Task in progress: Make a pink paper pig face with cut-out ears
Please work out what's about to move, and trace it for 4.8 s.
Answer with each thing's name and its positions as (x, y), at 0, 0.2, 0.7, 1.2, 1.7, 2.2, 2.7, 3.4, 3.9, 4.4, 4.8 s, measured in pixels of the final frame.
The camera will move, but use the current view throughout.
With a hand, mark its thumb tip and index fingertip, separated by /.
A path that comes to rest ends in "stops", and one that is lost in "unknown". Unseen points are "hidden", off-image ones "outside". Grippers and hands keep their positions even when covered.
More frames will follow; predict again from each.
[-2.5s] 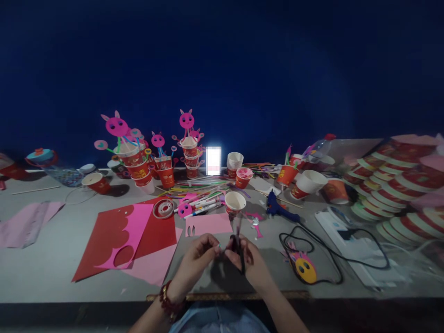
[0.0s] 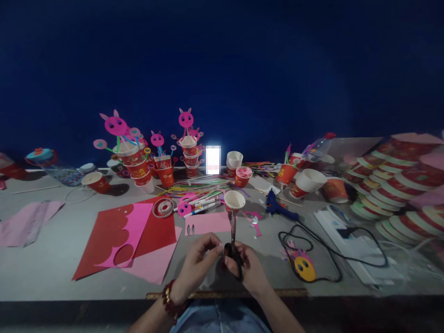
black-handled scissors: (233, 248) (232, 252) (235, 244) (232, 250) (228, 263) (228, 262) (238, 253) (249, 243) (255, 242) (258, 241) (259, 241)
tiny light pink paper ear cutout: (221, 247) (218, 250) (223, 258) (220, 248) (216, 247) (216, 247) hidden hidden (219, 252) stops
left hand: (222, 245)/(220, 253) (221, 245)/(218, 255) (225, 254)/(223, 261) (222, 246)/(217, 251) (220, 243)/(215, 249) (219, 243)/(214, 248) (214, 236)/(212, 240) (221, 250)/(223, 246) (209, 237)/(214, 236) (194, 249)/(201, 249) (197, 258)/(201, 244)
right hand: (220, 259)/(226, 256) (224, 263)/(231, 261) (224, 254)/(230, 253) (223, 261)/(230, 258) (223, 278)/(232, 278) (222, 278)/(234, 277) unknown

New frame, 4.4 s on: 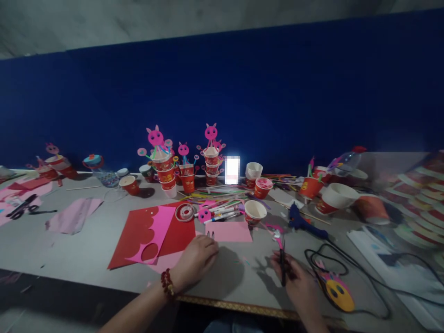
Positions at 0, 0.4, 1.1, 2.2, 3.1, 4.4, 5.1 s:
black-handled scissors: (282, 256) (280, 256) (285, 251) (294, 237) stops
bright pink paper pig face: (204, 215) (204, 215) (204, 209) (243, 244) (226, 232) (225, 235) (223, 235)
red paper cup with white inside: (255, 213) (255, 213) (255, 213) (255, 213) (255, 213) (255, 213) (285, 203)
left hand: (216, 254)/(222, 255) (217, 265)/(221, 252) (202, 211)/(204, 212) (236, 246)/(250, 224) (226, 228)/(234, 234) (228, 236)/(233, 235) (224, 236)/(228, 234)
right hand: (273, 261)/(275, 256) (277, 261)/(285, 270) (281, 260)/(291, 266) (251, 249)/(250, 246) (259, 253)/(258, 257) (277, 229)/(275, 228) (278, 207)/(289, 194)

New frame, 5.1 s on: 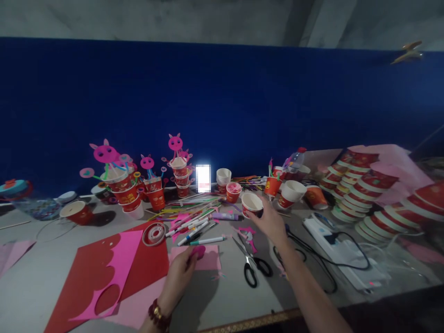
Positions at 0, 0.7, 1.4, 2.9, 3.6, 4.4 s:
bright pink paper pig face: (198, 252) (193, 250) (210, 266) (207, 261) (201, 256) (194, 248)
left hand: (198, 253)/(203, 249) (195, 251)/(200, 248) (206, 269)/(217, 266) (204, 264)/(213, 262) (199, 260)/(206, 254) (194, 253)/(199, 245)
right hand: (246, 211)/(254, 196) (242, 213)/(251, 196) (199, 229)/(195, 229) (228, 256)/(217, 243) (251, 261)/(241, 249) (248, 257)/(243, 249)

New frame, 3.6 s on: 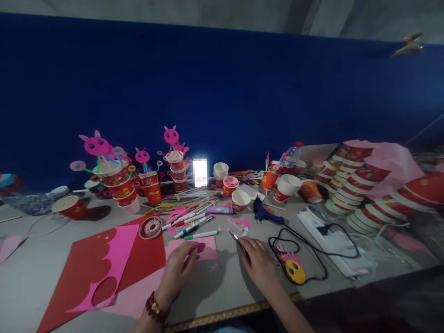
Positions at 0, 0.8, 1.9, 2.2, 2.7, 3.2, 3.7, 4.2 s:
bright pink paper pig face: (198, 248) (191, 240) (194, 247) (194, 248) (198, 250) (196, 248) (210, 262) (197, 241)
purple glue stick: (220, 210) (220, 210) (220, 210) (220, 210) (220, 210) (215, 212) (224, 303) hidden
left hand: (196, 252)/(203, 246) (191, 245)/(196, 238) (192, 250)/(199, 244) (192, 251)/(198, 244) (196, 253)/(203, 248) (196, 249)/(201, 245) (202, 264)/(213, 265) (197, 241)/(202, 241)
right hand: (247, 252)/(237, 241) (244, 249)/(240, 241) (249, 251)/(242, 242) (248, 247)/(243, 239) (245, 247)/(239, 240) (220, 213)/(217, 210) (219, 238)/(211, 240) (247, 273)/(245, 286)

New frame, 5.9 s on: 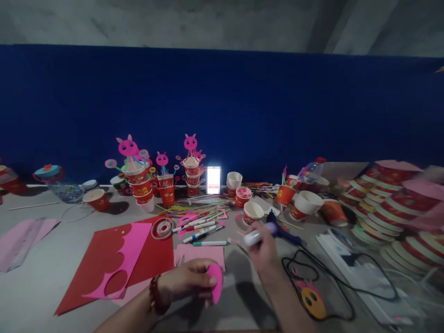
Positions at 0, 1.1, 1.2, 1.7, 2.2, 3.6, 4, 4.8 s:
bright pink paper pig face: (216, 280) (224, 262) (221, 258) (189, 241) (211, 243) stops
purple glue stick: hidden (238, 253) (241, 251) (230, 230) (244, 251) (225, 250) stops
left hand: (218, 279)/(222, 287) (223, 262)/(226, 258) (220, 255)/(224, 248) (191, 236)/(191, 246) (212, 240)/(215, 242) (212, 251)/(219, 245) (211, 252)/(218, 242) (212, 250)/(218, 239)

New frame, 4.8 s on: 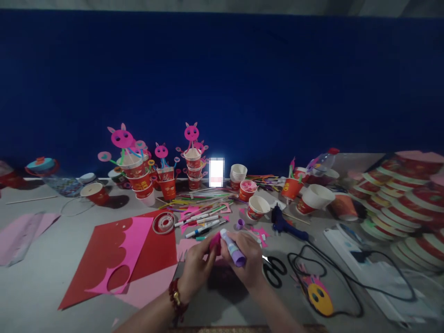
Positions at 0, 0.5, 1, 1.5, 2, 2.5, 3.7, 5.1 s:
purple glue stick: (233, 248) (229, 251) (227, 252) (233, 249) (237, 249) (237, 250) (255, 243) (233, 252)
left hand: (215, 246)/(221, 235) (215, 246)/(222, 239) (214, 246)/(221, 237) (215, 244)/(220, 236) (214, 241)/(219, 233) (216, 242)/(221, 235) (214, 235)/(210, 235) (214, 241)/(213, 245)
right hand: (223, 242)/(223, 239) (220, 243)/(218, 238) (221, 244)/(220, 239) (224, 241)/(223, 238) (226, 241)/(228, 236) (226, 243)/(226, 237) (248, 242)/(249, 234) (229, 247)/(228, 239)

